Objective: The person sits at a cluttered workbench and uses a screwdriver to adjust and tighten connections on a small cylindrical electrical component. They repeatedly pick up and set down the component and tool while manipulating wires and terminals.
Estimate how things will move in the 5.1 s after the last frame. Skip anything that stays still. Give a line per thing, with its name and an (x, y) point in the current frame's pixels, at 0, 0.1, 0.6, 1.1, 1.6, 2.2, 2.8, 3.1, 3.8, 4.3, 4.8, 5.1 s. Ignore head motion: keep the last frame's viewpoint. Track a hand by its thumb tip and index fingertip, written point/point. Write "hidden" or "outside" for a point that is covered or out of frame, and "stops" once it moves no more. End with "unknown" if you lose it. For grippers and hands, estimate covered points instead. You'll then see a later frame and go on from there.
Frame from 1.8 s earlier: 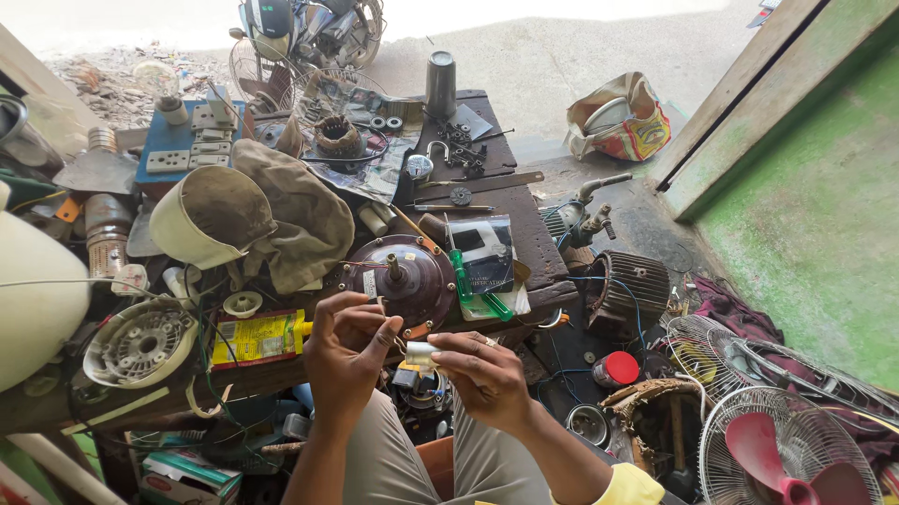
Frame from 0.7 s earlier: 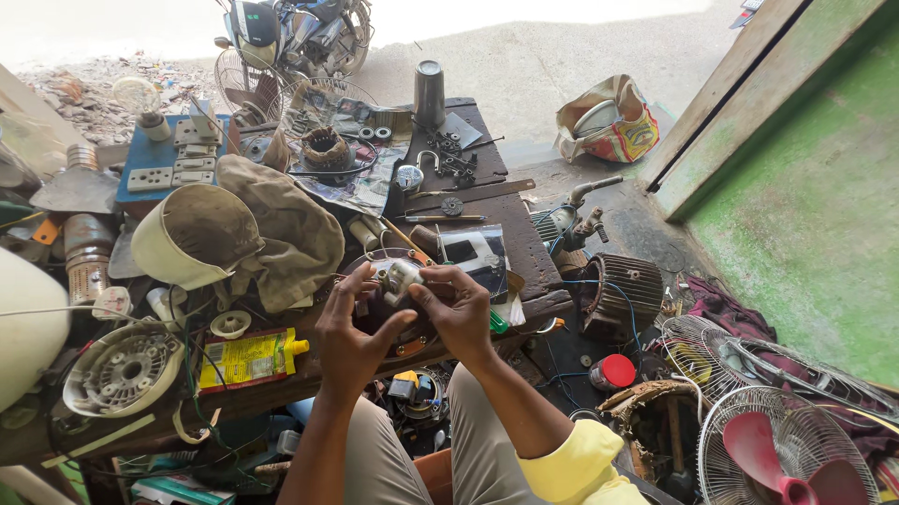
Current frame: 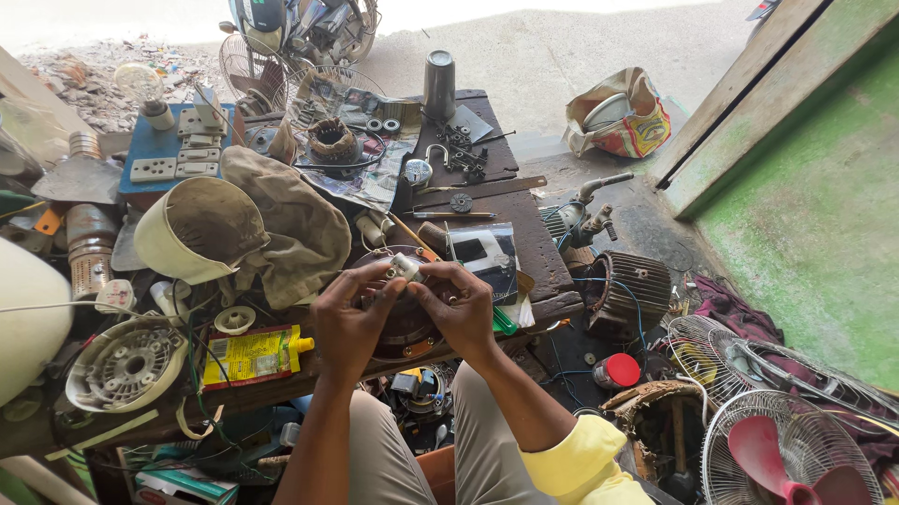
white capacitor with metal bracket and wires: (405, 268) (407, 271) (409, 271) (405, 274) (408, 279) (412, 284) (417, 292) stops
left hand: (401, 285)/(387, 262) (397, 281)/(389, 261) (402, 285)/(391, 260) (395, 292)/(385, 268) (393, 293)/(382, 269) (393, 295)/(382, 267) (398, 301)/(387, 273) stops
right hand: (413, 287)/(420, 270) (415, 290)/(424, 272) (410, 293)/(424, 280) (417, 306)/(422, 273) (495, 196)/(495, 189) (462, 156)/(443, 151) (478, 149)/(473, 147) (478, 162)/(474, 157) (484, 152)/(481, 148) (473, 172)/(470, 172) (488, 165)/(486, 163) (469, 178)/(465, 176)

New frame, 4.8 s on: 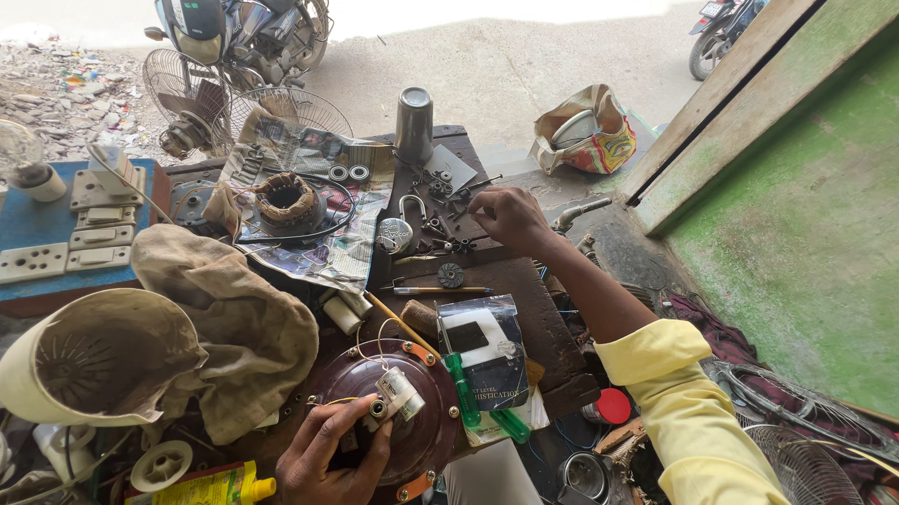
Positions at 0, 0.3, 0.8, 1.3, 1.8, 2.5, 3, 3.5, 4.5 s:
crumpled khaki cloth: (242, 332) (242, 332) (242, 332) (242, 332) (242, 332) (157, 281) (111, 292) (116, 296) (112, 312)
cream plastic mixer housing: (97, 356) (97, 356) (97, 356) (97, 356) (97, 356) outside outside outside outside
dark grey fan canopy cup: hidden hidden hidden hidden hidden (265, 292) (275, 276) (294, 247) (344, 237)
crumpled newspaper sheet: (333, 223) (333, 223) (333, 223) (333, 223) (333, 223) (326, 219) (307, 213) (301, 200) (281, 205)
left hand: (387, 426)/(370, 396) (387, 425)/(371, 395) (388, 421)/(371, 391) (387, 420)/(370, 391) (384, 430)/(354, 392) (172, 315)/(179, 307) (97, 326)/(92, 311) (248, 346)/(240, 320) (245, 292)/(258, 283)
right hand: (475, 216)/(473, 214) (455, 234)/(450, 230) (452, 239)/(446, 234) (466, 227)/(461, 226) (424, 278)/(420, 273) (372, 301)/(358, 292) (313, 295)/(307, 292) (319, 254)/(319, 245) (378, 237)/(373, 228)

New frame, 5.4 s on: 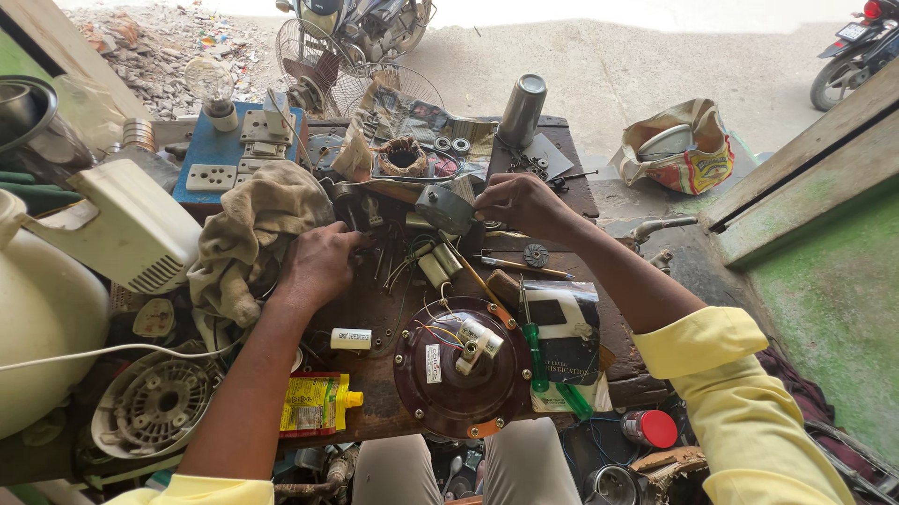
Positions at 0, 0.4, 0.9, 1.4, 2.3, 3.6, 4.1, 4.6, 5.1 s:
dark grey fan canopy cup: (445, 209) (444, 208) (444, 209) (440, 211) (409, 240) stops
small white round plastic cap: (279, 360) (279, 360) (279, 360) (279, 360) (279, 360) (279, 360) (279, 360) (279, 360) (357, 318)
white labelled capacitor: (351, 338) (351, 338) (351, 338) (351, 338) (351, 338) (351, 338) (351, 338) (351, 338) (396, 301)
left hand: (346, 256)/(362, 243) (343, 255)/(352, 245) (363, 254)/(364, 247) (375, 261)/(356, 236) (403, 280)/(376, 266) (460, 379)/(443, 360) (463, 374)/(442, 350) (397, 378)/(368, 368) (389, 353)/(371, 321)
right hand: (478, 218)/(475, 208) (477, 219)/(474, 211) (475, 221)/(472, 212) (469, 227)/(465, 219) (434, 280)/(431, 267) (479, 372)/(474, 361) (447, 294)/(449, 282) (449, 273)/(443, 262) (460, 280)/(456, 268)

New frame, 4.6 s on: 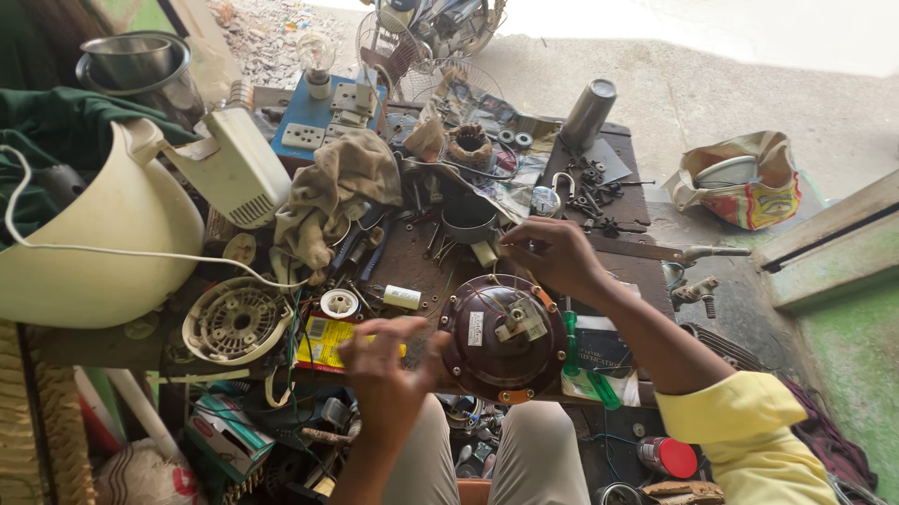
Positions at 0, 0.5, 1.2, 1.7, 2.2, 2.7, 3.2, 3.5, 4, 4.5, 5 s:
dark grey fan canopy cup: (469, 216) (469, 216) (469, 216) (469, 216) (469, 216) (469, 216) (469, 216) (469, 216) (392, 222) (402, 228) (402, 228)
yellow spouted pouch: (337, 345) (362, 333) (399, 340) stops
small white round plastic cap: (339, 303) (412, 280) (421, 286) stops
white labelled capacitor: (402, 297) (447, 273) (459, 271) stops
left hand: (445, 337)/(420, 323) (438, 317)/(424, 287) (317, 329)/(315, 312) (320, 326)/(316, 314) (381, 361)/(355, 356) (412, 364)/(383, 358) (371, 306)/(363, 286) (456, 286)/(465, 239) (422, 275)/(415, 249) (496, 229)/(526, 217) (523, 255)/(526, 222)
right hand: (504, 252)/(500, 241) (512, 261)/(510, 250) (537, 266)/(532, 254) (545, 271)/(542, 261) (549, 285)/(546, 273) (546, 310)/(544, 295) (581, 289)/(583, 277) (572, 254)/(572, 246) (591, 243)/(593, 233) (611, 233)/(611, 225) (606, 225)/(591, 222)

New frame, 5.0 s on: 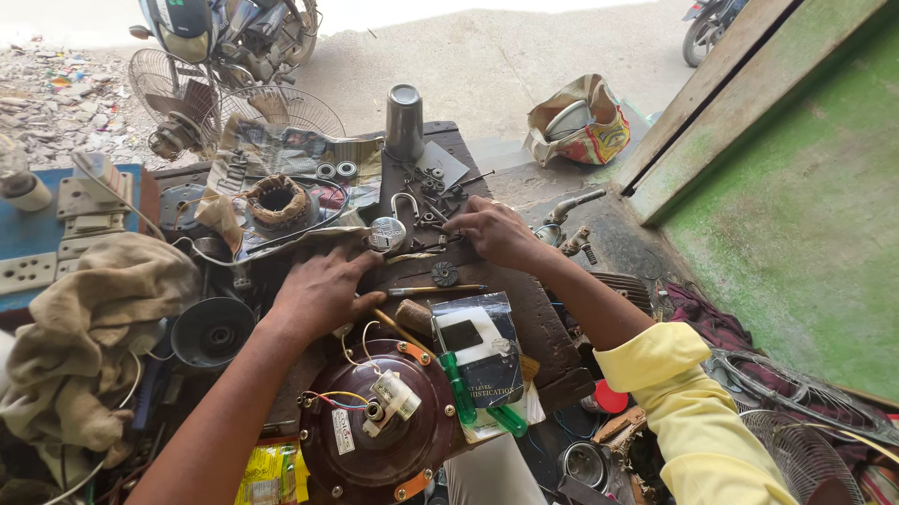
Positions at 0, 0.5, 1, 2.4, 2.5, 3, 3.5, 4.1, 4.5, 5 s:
off-white cylindrical capacitor: (328, 320) (318, 330) (307, 339) stops
crumpled newspaper sheet: (309, 196) (312, 216) (316, 223) stops
left hand: (379, 300)/(375, 259) (350, 316)/(339, 277) (301, 388)/(285, 369) (375, 437)/(354, 415) (373, 438)/(354, 415) (371, 436)/(356, 409) (372, 435)/(357, 411) (374, 433)/(356, 396) (374, 426)/(357, 400) (382, 423)/(358, 403)
right hand: (462, 232)/(447, 231) (451, 219)/(447, 214) (446, 214)/(445, 208) (395, 437)/(392, 421) (393, 440)/(391, 424) (388, 435)/(388, 422) (391, 426)/(388, 416) (391, 421)/(396, 418) (432, 416)/(442, 407) (475, 424)/(459, 387)

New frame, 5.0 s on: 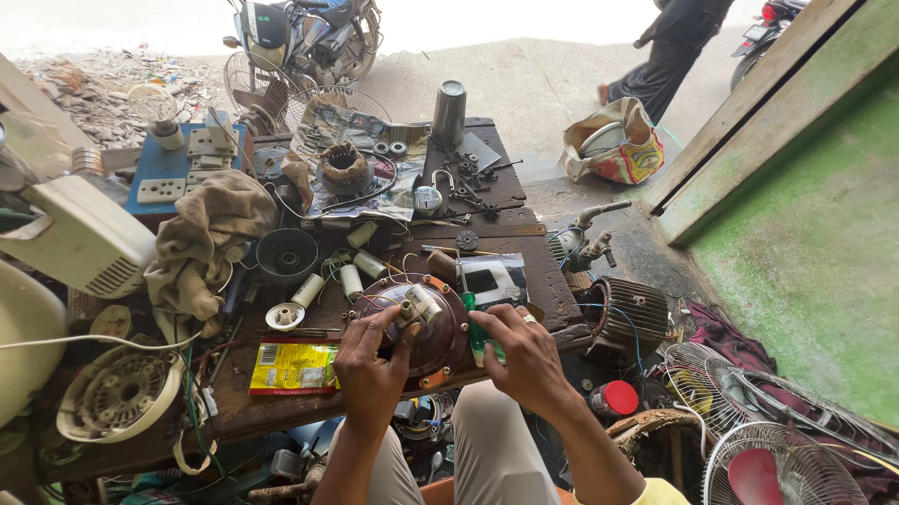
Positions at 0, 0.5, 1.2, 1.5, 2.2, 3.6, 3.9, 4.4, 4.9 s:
green-handled screwdriver: (473, 316) (471, 312) (504, 302) (498, 317) (489, 331) (445, 407) (433, 411) (515, 333) (507, 248)
left hand: (414, 326)/(397, 307) (413, 324)/(396, 306) (416, 326)/(393, 306) (417, 329)/(401, 326) (414, 330)/(412, 325) (418, 386)/(430, 375) (397, 390)/(410, 379) (389, 370)/(383, 355) (419, 334)/(387, 311)
right hand: (489, 348)/(478, 315) (478, 343)/(472, 303) (518, 326)/(521, 304) (523, 350)/(514, 324) (519, 359)/(510, 337) (457, 437)/(457, 408) (450, 441)/(446, 412) (522, 351)/(532, 334) (509, 339)/(526, 332)

